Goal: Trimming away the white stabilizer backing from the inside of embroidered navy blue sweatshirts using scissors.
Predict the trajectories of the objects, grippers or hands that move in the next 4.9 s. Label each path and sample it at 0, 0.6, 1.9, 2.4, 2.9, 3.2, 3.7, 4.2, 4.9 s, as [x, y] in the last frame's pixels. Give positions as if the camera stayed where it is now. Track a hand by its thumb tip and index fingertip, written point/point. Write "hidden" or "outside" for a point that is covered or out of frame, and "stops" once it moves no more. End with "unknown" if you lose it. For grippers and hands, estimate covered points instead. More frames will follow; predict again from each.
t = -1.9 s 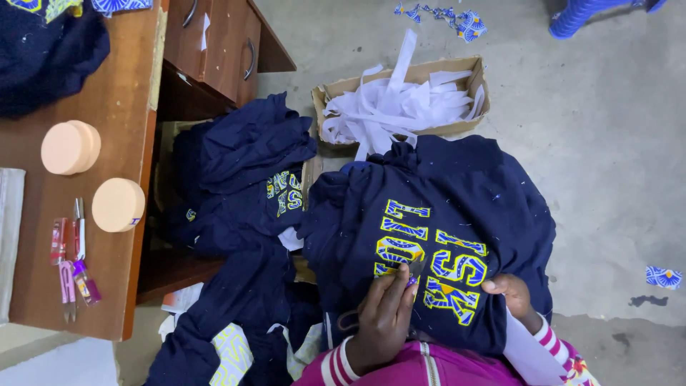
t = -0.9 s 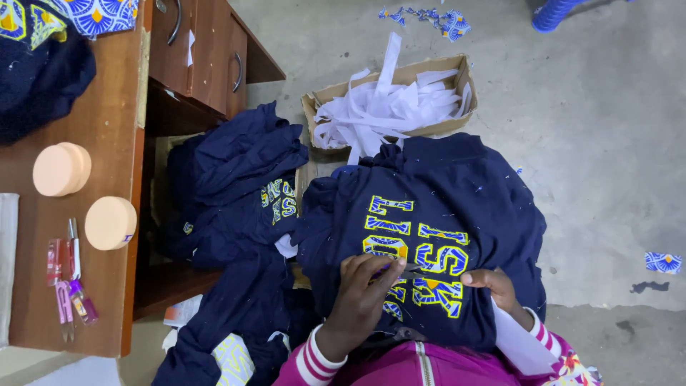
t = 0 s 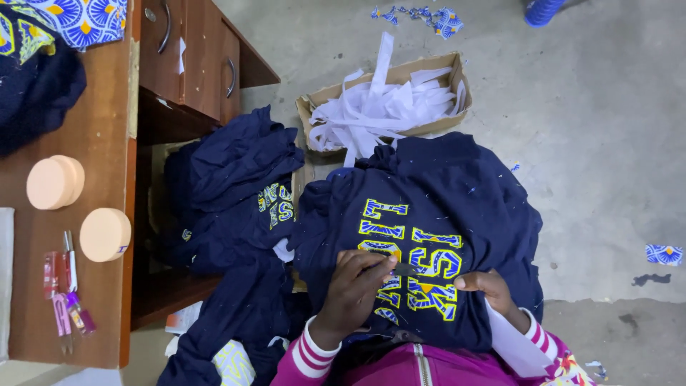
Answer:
purple-handled thread snips: [398, 269] [396, 268] [418, 274] [422, 274] [426, 273] [426, 274] [420, 270] [432, 269] [448, 267]
left hand: [385, 272]/[393, 259] [384, 270]/[391, 256] [410, 284]/[409, 265] [416, 285]/[415, 264] [419, 284]/[418, 264] [418, 283]/[420, 265] [413, 280]/[415, 263] [424, 273]/[431, 255] [437, 274]/[444, 255]
right hand: [456, 280]/[443, 270] [453, 282]/[436, 269] [447, 299]/[449, 280] [450, 288]/[448, 278] [449, 286]/[447, 280] [447, 295]/[448, 280] [453, 290]/[448, 278] [462, 278]/[463, 255] [471, 258]/[477, 229]

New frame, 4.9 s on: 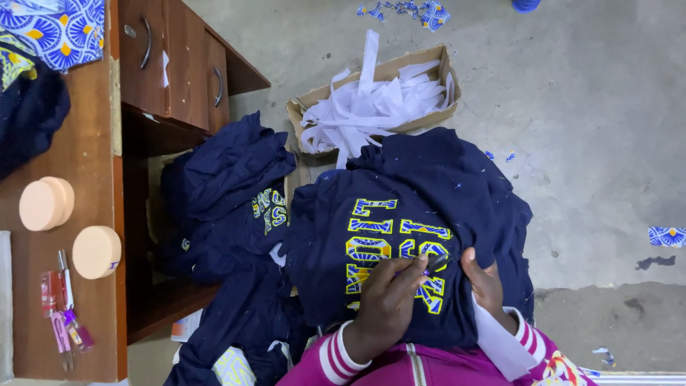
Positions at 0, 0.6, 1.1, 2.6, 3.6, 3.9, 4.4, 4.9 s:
purple-handled thread snips: [429, 267] [438, 270] [447, 271] [415, 276] [399, 283] [403, 288] [400, 293] [376, 272]
left hand: [419, 275]/[423, 256] [434, 281]/[430, 256] [442, 286]/[440, 265] [398, 282]/[413, 272] [394, 291]/[396, 275] [392, 290]/[400, 281] [394, 296]/[396, 281] [366, 279]/[369, 265]
right hand: [456, 256]/[462, 226] [464, 258]/[470, 231] [468, 261]/[472, 229] [443, 284]/[433, 248] [472, 285]/[458, 277] [473, 283]/[458, 276] [456, 277]/[438, 247] [448, 292]/[435, 280]

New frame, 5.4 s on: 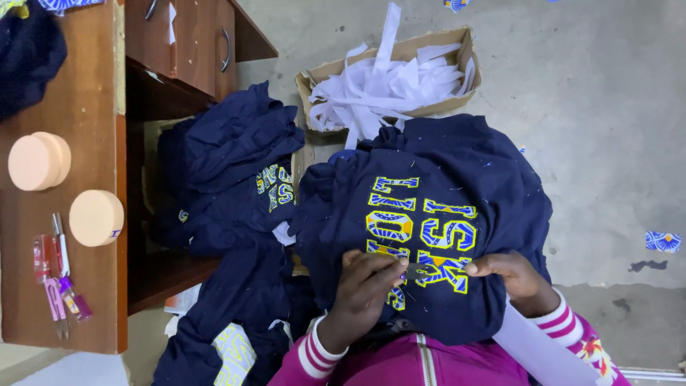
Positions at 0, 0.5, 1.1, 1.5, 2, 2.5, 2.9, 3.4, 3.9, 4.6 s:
purple-handled thread snips: [409, 271] [412, 272] [373, 250] [370, 240] [378, 228] [380, 229] [380, 239] [386, 236] [384, 251] [362, 248]
left hand: [398, 275]/[405, 262] [392, 276]/[408, 268] [366, 257]/[367, 238] [366, 247]/[366, 228] [367, 235]/[373, 221] [370, 235]/[374, 223] [374, 243]/[377, 227] [377, 243]/[382, 229] [372, 260]/[379, 243] [354, 254]/[355, 240]
right hand: [472, 279]/[458, 269] [472, 266]/[440, 253] [444, 247]/[431, 230] [446, 259]/[421, 249] [447, 247]/[426, 239] [473, 242]/[454, 237] [468, 242]/[450, 237] [455, 239]/[436, 234] [462, 255]/[456, 236] [466, 249]/[458, 229]

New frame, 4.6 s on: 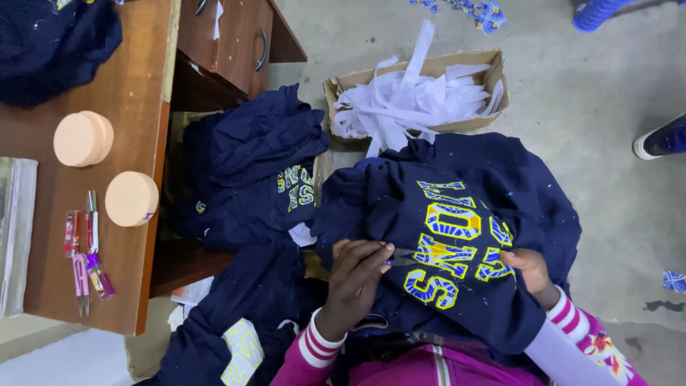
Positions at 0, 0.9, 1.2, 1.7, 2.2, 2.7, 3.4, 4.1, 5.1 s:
purple-handled thread snips: [396, 257] [404, 256] [404, 253] [404, 252] [404, 251] [407, 251] [411, 250] [410, 264] [409, 266]
left hand: [386, 262]/[391, 248] [395, 260]/[402, 248] [394, 257]/[402, 248] [393, 256]/[402, 247] [395, 255]/[404, 246] [397, 254]/[407, 246] [400, 255]/[409, 244] [399, 267]/[406, 254] [395, 269]/[407, 259]
right hand: [487, 269]/[481, 248] [499, 280]/[489, 260] [497, 278]/[486, 259] [496, 277]/[483, 258] [498, 276]/[484, 259] [498, 277]/[482, 262] [497, 278]/[480, 265] [488, 265]/[468, 255] [486, 272]/[472, 260]

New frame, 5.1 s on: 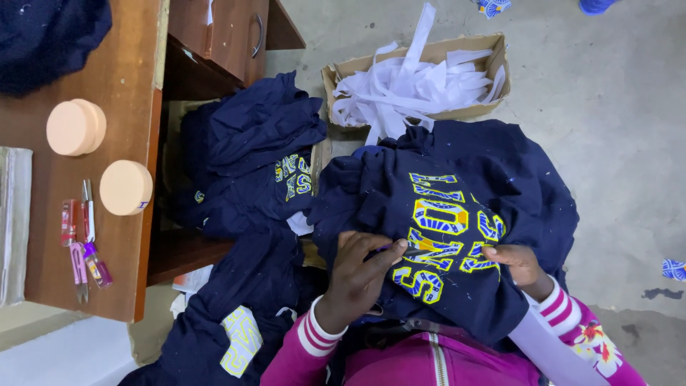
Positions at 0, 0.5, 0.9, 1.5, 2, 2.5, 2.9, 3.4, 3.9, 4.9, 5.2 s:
purple-handled thread snips: [406, 251] [400, 243] [400, 238] [408, 232] [409, 245] [414, 247] [415, 246] [415, 243] [421, 245] [417, 241] [411, 241]
left hand: [393, 254]/[404, 243] [388, 251]/[394, 241] [392, 242]/[399, 231] [399, 237]/[405, 224] [399, 249]/[407, 238] [394, 251]/[410, 243] [388, 246]/[410, 243] [390, 245]/[412, 237] [395, 247]/[416, 237] [399, 244]/[415, 240] [395, 239]/[408, 235]
right hand: [486, 259]/[472, 247] [487, 241]/[463, 237] [480, 238]/[456, 232] [465, 238]/[438, 227] [481, 246]/[459, 234] [477, 252]/[454, 239] [478, 254]/[454, 241] [473, 257]/[447, 240] [476, 254]/[453, 239] [468, 246]/[442, 232] [466, 241]/[436, 237]

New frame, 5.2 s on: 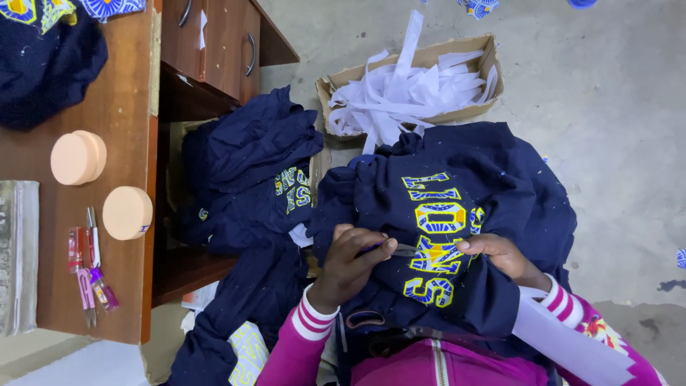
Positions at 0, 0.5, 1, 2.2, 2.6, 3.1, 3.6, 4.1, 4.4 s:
purple-handled thread snips: [399, 250] [403, 248] [391, 250] [409, 269] [396, 268] [411, 271] [407, 264] stops
left hand: [384, 249]/[395, 244] [376, 239]/[394, 223] [385, 261]/[388, 248] [410, 281]/[401, 263] [399, 284]/[386, 268] [407, 287]/[401, 272] [406, 279]/[398, 265] stops
right hand: [457, 246]/[429, 242] [471, 247]/[446, 236] [477, 249]/[464, 232] [465, 280]/[465, 250] stops

